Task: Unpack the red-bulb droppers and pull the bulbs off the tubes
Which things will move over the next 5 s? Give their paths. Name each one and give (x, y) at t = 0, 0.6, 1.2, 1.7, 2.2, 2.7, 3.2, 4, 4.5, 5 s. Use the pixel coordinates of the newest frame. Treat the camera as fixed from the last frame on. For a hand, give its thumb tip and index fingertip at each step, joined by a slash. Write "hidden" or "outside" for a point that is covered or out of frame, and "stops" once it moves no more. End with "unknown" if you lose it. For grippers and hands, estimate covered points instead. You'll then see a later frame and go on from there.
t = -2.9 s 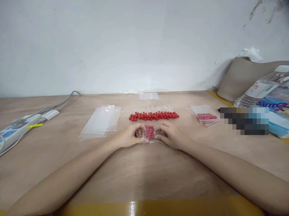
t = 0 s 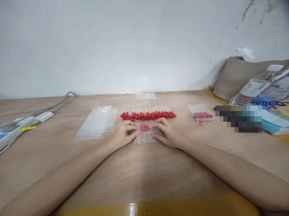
clear zip bag: (149, 133) (150, 136) (150, 133) (151, 132) (148, 136) (152, 138) (184, 111) stops
clear zip bag: (201, 112) (201, 112) (201, 112) (201, 112) (201, 112) (201, 112) (183, 117) (156, 123) (144, 150) (147, 138)
bunch of red-bulb droppers: (146, 128) (146, 131) (104, 100) (124, 116) (119, 118) stops
bunch of red-bulb droppers: hidden hidden hidden hidden hidden hidden hidden (161, 128) (143, 152) (144, 141)
bunch of red-bulb droppers: hidden hidden hidden hidden hidden hidden hidden (151, 127) (138, 143) (143, 132)
left hand: (138, 130)/(140, 130) (145, 135)/(147, 132) (103, 99)/(105, 99) (130, 115)/(129, 113) (142, 145)/(150, 131) (135, 140)/(142, 128) (134, 137)/(139, 123) (137, 127)/(141, 120) (143, 129)/(145, 126) (141, 139)/(136, 128)
right hand: (154, 136)/(151, 128) (154, 137)/(151, 129) (156, 136)/(152, 127) (155, 135)/(153, 126) (156, 142)/(147, 131) (155, 133)/(160, 133) (191, 110)/(197, 111) (160, 112)/(164, 116) (151, 155)/(143, 147) (149, 144)/(148, 128)

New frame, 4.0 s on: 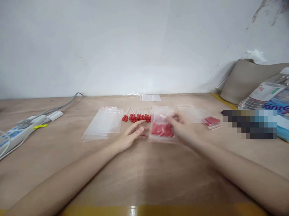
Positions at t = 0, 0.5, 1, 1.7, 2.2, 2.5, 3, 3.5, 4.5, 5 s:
clear zip bag: (162, 125) (150, 152) (152, 140) (158, 144) (157, 146) (158, 145) (153, 140) (154, 138) (153, 136) (151, 134)
bunch of red-bulb droppers: (167, 130) (149, 153) (149, 142) (151, 143) (151, 143) (151, 141) (147, 140) (146, 140) (146, 133) (135, 128)
bunch of red-bulb droppers: (157, 128) (144, 144) (148, 134) hidden hidden hidden (148, 132) stops
left hand: (143, 128)/(146, 121) (149, 130)/(151, 127) (146, 140)/(142, 129) (150, 143)/(150, 137) (148, 138)/(148, 136) (142, 135)/(145, 131) (140, 137)/(142, 136) (149, 147)/(151, 140) (144, 132)/(147, 130) (138, 131)/(139, 129)
right hand: (167, 114)/(170, 118) (156, 157)/(149, 148) (154, 146)/(153, 129) (146, 139)/(141, 140) (148, 135)/(146, 139) (150, 133)/(148, 136) (160, 146)/(157, 137) (161, 139)/(159, 134) (161, 137)/(159, 134) (161, 137)/(158, 133)

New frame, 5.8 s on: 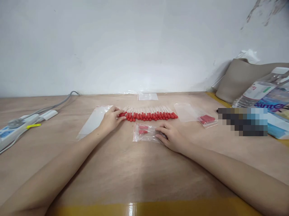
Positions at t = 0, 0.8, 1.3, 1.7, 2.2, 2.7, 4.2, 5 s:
clear zip bag: (148, 133) (148, 134) (149, 138) (149, 137) (145, 146) (143, 151) (167, 112) (178, 112)
bunch of red-bulb droppers: (144, 130) (144, 130) (141, 135) (134, 130) (109, 106) (120, 117) (118, 117) (118, 117)
left hand: (126, 117)/(126, 112) (142, 134)/(144, 129) (141, 138)/(142, 136) (136, 133)/(137, 130) (111, 108)/(109, 104) (125, 120)/(126, 113) (134, 134)/(137, 119) (137, 137)/(142, 123)
right hand: (158, 135)/(154, 131) (158, 136)/(155, 131) (158, 137)/(155, 133) (158, 136)/(155, 132) (157, 148)/(150, 133) (157, 152)/(149, 133) (174, 109)/(178, 110) unknown

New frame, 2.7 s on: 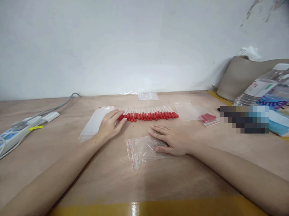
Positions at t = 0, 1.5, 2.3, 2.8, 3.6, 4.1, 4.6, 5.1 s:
clear zip bag: (144, 151) (167, 112) (179, 111) (184, 111) stops
clear zip bag: (207, 116) (207, 116) (207, 116) (202, 113) (181, 101) (146, 145) (146, 143) (150, 138)
bunch of red-bulb droppers: hidden hidden hidden hidden (189, 105) (148, 151) (145, 147) (149, 141)
bunch of red-bulb droppers: hidden hidden hidden hidden (184, 108) (143, 146) (142, 138) (147, 133)
left hand: (126, 120)/(126, 113) (135, 134)/(138, 119) (139, 137)/(143, 123) (139, 137)/(145, 125) (139, 134)/(143, 122) (149, 142)/(151, 126) (145, 137)/(143, 126) (144, 139)/(140, 128)
right hand: (158, 151)/(150, 133) (175, 108)/(179, 109) unknown

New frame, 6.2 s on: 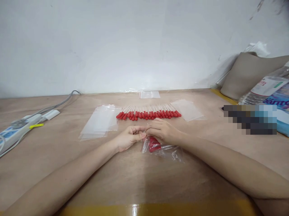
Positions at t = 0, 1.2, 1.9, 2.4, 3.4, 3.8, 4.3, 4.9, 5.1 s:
clear zip bag: (160, 148) (155, 138) (158, 137) (155, 136) (157, 135) (157, 135) (157, 135) (159, 132) (161, 133)
bunch of red-bulb droppers: (155, 147) (150, 140) (148, 136) (125, 116) (139, 105) (156, 109) (161, 110) (157, 109) (157, 109)
bunch of red-bulb droppers: (153, 140) (151, 132) (153, 133) (153, 130) stops
left hand: (149, 136)/(151, 130) (148, 143)/(151, 134) (151, 141)/(152, 137) (127, 119)/(125, 116) (140, 105)/(141, 105) (154, 109)/(150, 109) (147, 111)/(148, 108) (145, 130)/(147, 127) (147, 133)/(152, 127)
right hand: (150, 133)/(148, 136) (162, 142)/(161, 134) (161, 139)/(160, 132) (162, 138)/(161, 132) (162, 138)/(162, 132) (162, 139)/(162, 133) (162, 139)/(161, 132) (162, 109)/(164, 108) (161, 108)/(162, 111)

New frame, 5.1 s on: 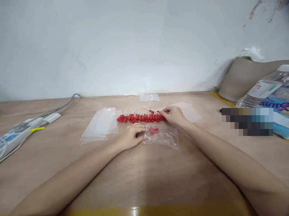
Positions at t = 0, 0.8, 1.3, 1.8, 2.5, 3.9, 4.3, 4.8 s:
clear zip bag: (161, 136) (161, 136) (161, 135) (156, 135) (154, 134) (158, 142) (171, 112) (188, 113)
bunch of red-bulb droppers: (154, 130) (154, 130) (154, 130) (151, 133) (116, 107) (121, 119) stops
left hand: (147, 135)/(152, 130) (145, 137)/(153, 128) (144, 137)/(152, 129) (150, 136)/(149, 134) (119, 109)/(118, 105) (143, 149)/(152, 138) (140, 137)/(143, 122) (143, 140)/(147, 132)
right hand: (161, 111)/(162, 114) (150, 111)/(153, 113) (161, 122)/(163, 124) (159, 138)/(157, 129) (160, 138)/(158, 130) (160, 134)/(159, 127) (180, 106)/(182, 109) (178, 114)/(180, 108)

